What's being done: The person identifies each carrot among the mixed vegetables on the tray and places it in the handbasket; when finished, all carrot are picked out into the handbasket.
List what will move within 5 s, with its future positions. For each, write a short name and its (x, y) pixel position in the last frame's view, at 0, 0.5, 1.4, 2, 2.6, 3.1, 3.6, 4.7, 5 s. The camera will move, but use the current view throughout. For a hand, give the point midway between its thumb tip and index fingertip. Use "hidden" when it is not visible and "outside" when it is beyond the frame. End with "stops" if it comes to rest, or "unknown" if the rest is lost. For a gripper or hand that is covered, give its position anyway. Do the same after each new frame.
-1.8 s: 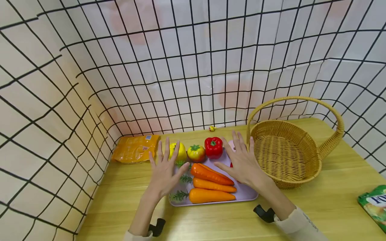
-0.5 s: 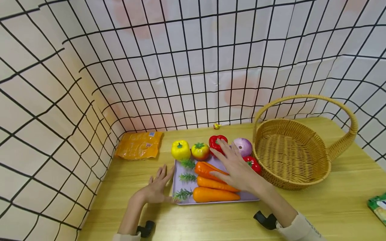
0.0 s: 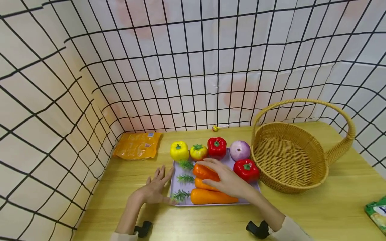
dark orange carrot: (209, 174) (210, 173) (221, 162) (274, 141) (295, 138) (292, 139) (288, 144) stops
right hand: (202, 171) (203, 170) (215, 158) (265, 137) (286, 132) (282, 133) (278, 138) unknown

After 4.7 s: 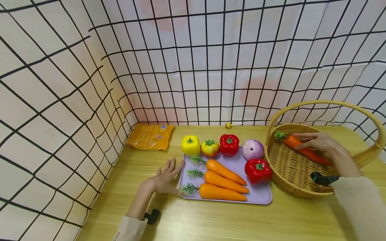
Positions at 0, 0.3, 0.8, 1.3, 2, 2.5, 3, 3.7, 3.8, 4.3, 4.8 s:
orange carrot: (224, 172) (224, 172) (224, 172) (224, 172) (221, 169) (221, 170) (221, 170) (222, 170) (222, 170) (221, 162) (261, 148)

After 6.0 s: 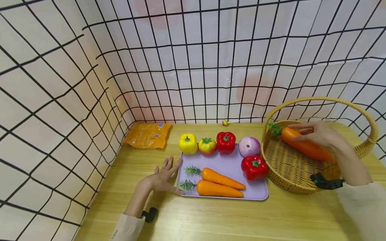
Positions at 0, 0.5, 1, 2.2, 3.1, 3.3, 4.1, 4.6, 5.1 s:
orange carrot: (304, 144) (299, 150) (293, 153) (291, 156) stops
right hand: (294, 133) (288, 141) (283, 144) (284, 139) (217, 166) (211, 169) (208, 172) (208, 173) (211, 167)

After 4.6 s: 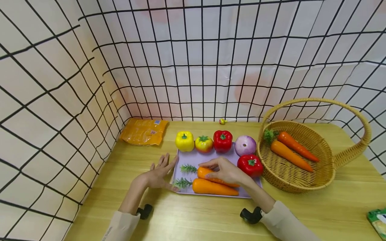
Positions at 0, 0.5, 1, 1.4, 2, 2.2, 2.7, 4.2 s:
orange carrot: (216, 177) (219, 171) (243, 158) (277, 151) (312, 146) (311, 143) (299, 146) (291, 153)
right hand: (204, 171) (208, 165) (231, 150) (263, 141) (296, 133) (297, 130) (288, 133) (279, 143)

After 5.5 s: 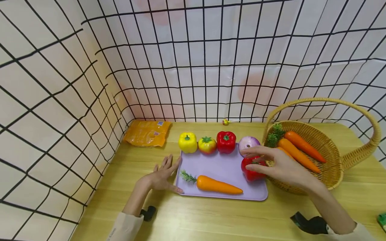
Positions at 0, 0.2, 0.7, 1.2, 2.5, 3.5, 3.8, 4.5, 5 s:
orange carrot: (217, 185) (217, 185) (215, 185) (215, 186) (305, 143) (300, 144) (299, 144) (296, 150) hidden
right hand: (246, 160) (224, 171) (204, 178) (203, 181) (290, 132) unknown

